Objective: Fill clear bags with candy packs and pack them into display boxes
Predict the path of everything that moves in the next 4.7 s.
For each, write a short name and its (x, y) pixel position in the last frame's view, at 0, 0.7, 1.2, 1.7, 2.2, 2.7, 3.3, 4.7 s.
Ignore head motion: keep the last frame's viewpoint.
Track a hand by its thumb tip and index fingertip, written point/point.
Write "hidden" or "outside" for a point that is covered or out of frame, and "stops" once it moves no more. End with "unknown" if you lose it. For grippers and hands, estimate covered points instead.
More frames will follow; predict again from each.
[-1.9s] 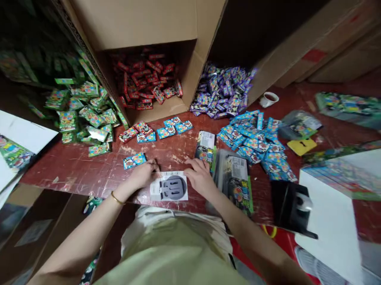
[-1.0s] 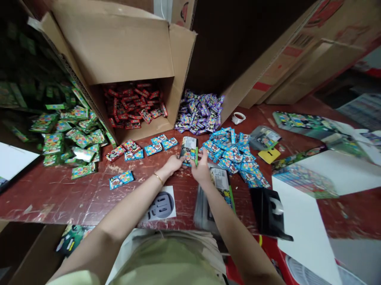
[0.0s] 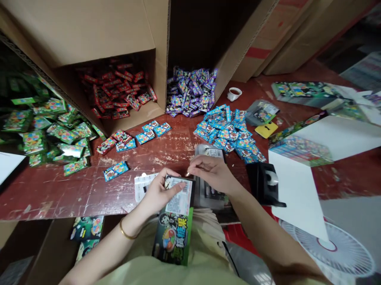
clear bag with green-black printed card: (174, 220) (176, 221) (179, 218) (163, 181) (163, 211) (158, 213) (144, 210) (135, 210)
left hand: (183, 183)/(177, 179) (187, 186)/(178, 177) (190, 200)/(178, 171) (153, 171)/(142, 160) (161, 185)/(160, 178) (157, 180)/(158, 179) (143, 183)/(138, 179) (157, 182)/(152, 170)
right hand: (189, 169)/(189, 172) (183, 177)/(184, 178) (191, 188)/(181, 180) (184, 192)/(188, 185) (173, 185)/(170, 179) (168, 184)/(168, 182) (171, 176)/(167, 169) (152, 173)/(159, 170)

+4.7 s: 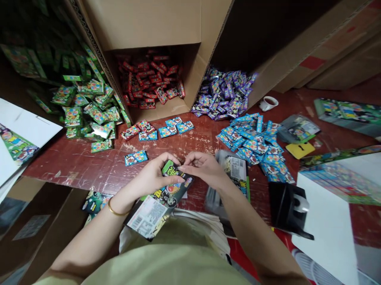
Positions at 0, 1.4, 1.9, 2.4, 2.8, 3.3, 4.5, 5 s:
clear bag with green-black printed card: (160, 199) outside (355, 173) (366, 176) hidden hidden hidden hidden
clear bag with green-black printed card: (238, 177) (238, 177) (238, 177) (238, 177) (239, 185) (252, 187) (235, 196) (212, 175)
right hand: (179, 168)/(185, 166) outside (377, 172)/(375, 171) (374, 173)/(347, 179) (229, 159)/(233, 157) (261, 169)/(276, 182) (269, 186)/(270, 175) (215, 200)/(213, 194)

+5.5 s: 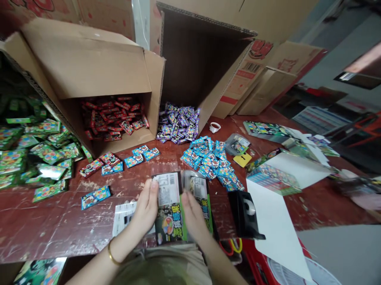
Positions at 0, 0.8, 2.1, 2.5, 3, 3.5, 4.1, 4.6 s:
clear bag with green-black printed card: (169, 207) (119, 235) (139, 228) (138, 234) (141, 229) (135, 216) (128, 223) (127, 232)
blue candy pack: (151, 154) (147, 160) (158, 171) (161, 187) hidden hidden hidden hidden
purple candy pack: hidden hidden hidden hidden hidden (164, 133) (163, 170) (161, 176)
left hand: (155, 181)/(160, 189) (110, 199)/(118, 197) (142, 195)/(144, 198) (144, 196)/(147, 200) (140, 193)/(145, 196) (126, 188)/(129, 192) (116, 191)/(119, 195) (121, 199)/(124, 203)
right hand: (187, 188)/(179, 186) (152, 156)/(158, 146) (158, 172)/(158, 156) (159, 179)/(159, 177) (147, 195)/(153, 195) (164, 131)/(163, 122) (165, 169)/(170, 167) (160, 172)/(156, 167)

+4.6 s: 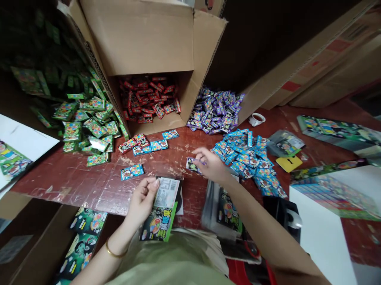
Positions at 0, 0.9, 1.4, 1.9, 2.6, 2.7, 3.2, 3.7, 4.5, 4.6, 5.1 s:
clear bag with green-black printed card: (161, 209) (161, 215) (156, 200) (151, 181) (145, 212) (139, 219) (119, 221) (139, 209) (167, 215) (164, 221) (157, 197)
purple candy pack: (194, 165) (175, 180) hidden hidden hidden hidden hidden hidden hidden hidden hidden
red candy pack: hidden hidden hidden (160, 114) (145, 175) hidden hidden hidden hidden hidden hidden
green candy pack: (98, 159) (98, 159) (98, 159) (98, 159) (98, 159) (98, 159) (95, 160) (150, 144) (170, 172) hidden hidden
left hand: (159, 181)/(160, 184) (167, 191)/(167, 187) (151, 179)/(153, 185) (143, 171)/(145, 178) (138, 187)/(145, 185) (132, 188)/(141, 188) (98, 204)/(107, 203) (124, 183)/(132, 183) (164, 185)/(167, 187) (159, 189)/(158, 178) (152, 172)/(145, 159)
right hand: (193, 161)/(189, 155) (170, 180)/(172, 174) (167, 151)/(169, 156) (155, 116)/(157, 106) (141, 179)/(144, 178) (136, 184)/(142, 185) (98, 168)/(94, 160) (153, 136)/(155, 144) (171, 179)/(170, 172) (172, 188)/(171, 186) (159, 228)/(178, 178)

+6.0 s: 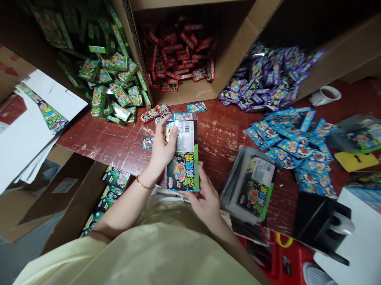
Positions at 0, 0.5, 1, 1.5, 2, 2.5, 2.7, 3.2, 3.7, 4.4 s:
clear bag with green-black printed card: (182, 155) (182, 155) (187, 187) (194, 199) (198, 202) (178, 192) (177, 190) (176, 190) (188, 193) (193, 198)
left hand: (179, 128)/(173, 115) (179, 129)/(173, 120) (184, 163)/(179, 155) (196, 175)/(194, 166) (206, 175)/(206, 179) (170, 165)/(165, 162) (166, 162)/(161, 161) (166, 162)/(162, 161) (197, 170)/(187, 162) (206, 182)/(193, 162)
right hand: (184, 189)/(202, 166) (184, 191)/(200, 167) (199, 172)/(205, 154) (204, 176)/(204, 174) (217, 177)/(215, 178) (190, 160)/(188, 157) (191, 160)/(192, 160) (185, 159)/(183, 146) (195, 159)/(194, 141) (203, 168)/(197, 154)

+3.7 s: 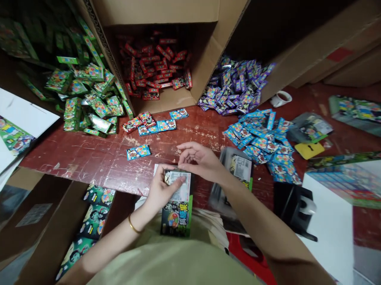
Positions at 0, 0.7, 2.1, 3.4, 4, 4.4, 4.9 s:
clear bag with green-black printed card: (177, 203) (182, 206) (185, 202) (186, 201) (189, 203) stops
left hand: (184, 177)/(174, 170) (193, 188)/(179, 169) (183, 174)/(178, 171) (188, 173)/(183, 162) (190, 174)/(188, 169) (196, 179)/(191, 176) (198, 181)/(190, 174)
right hand: (180, 167)/(178, 149) (189, 174)/(183, 160) (201, 181)/(215, 171) (201, 180)/(212, 172) (199, 175)/(206, 161) (202, 176)/(203, 164) (197, 172)/(199, 173)

